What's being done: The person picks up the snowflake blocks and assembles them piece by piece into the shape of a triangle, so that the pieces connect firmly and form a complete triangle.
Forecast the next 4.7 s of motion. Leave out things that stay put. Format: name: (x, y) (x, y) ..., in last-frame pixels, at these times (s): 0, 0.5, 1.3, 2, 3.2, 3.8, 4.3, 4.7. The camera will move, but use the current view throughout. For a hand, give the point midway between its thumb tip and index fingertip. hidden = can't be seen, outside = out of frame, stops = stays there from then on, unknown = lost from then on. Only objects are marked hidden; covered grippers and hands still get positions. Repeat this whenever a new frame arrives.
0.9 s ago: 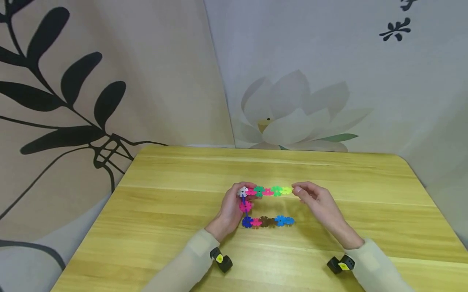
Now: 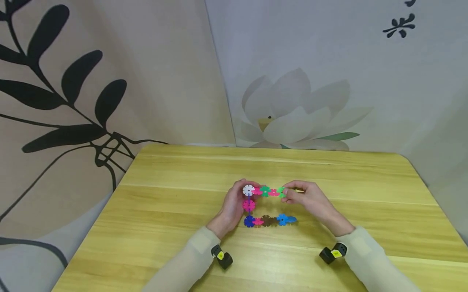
pink snowflake block: hidden (233, 211) (233, 211) (232, 212) (252, 200) (283, 197) (296, 196) (301, 205)
left hand: (248, 182) (232, 179) (231, 208) (227, 211) (246, 196) (274, 191) (292, 189) (296, 196)
right hand: (278, 191) (278, 191) (279, 190) (272, 188) (289, 189) (294, 194) (297, 200) (299, 203)

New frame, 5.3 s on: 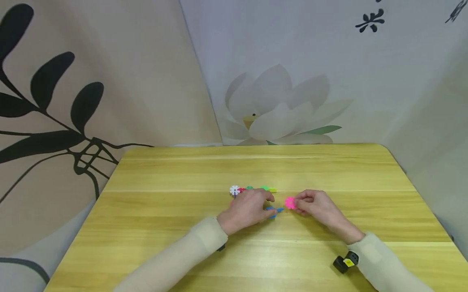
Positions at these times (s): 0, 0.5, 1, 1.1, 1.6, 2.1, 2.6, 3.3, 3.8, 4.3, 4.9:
pink snowflake block: (290, 204) (288, 207) (288, 208) (288, 208) (286, 207) (285, 195) (282, 187) stops
left hand: (271, 208) (274, 212) (275, 211) (276, 210) (276, 209) (259, 186) (262, 186) (260, 190) (261, 192) (264, 190) (264, 189)
right hand: (288, 203) (287, 208) (285, 207) (285, 206) (284, 205) (282, 191) (280, 184) (278, 184) stops

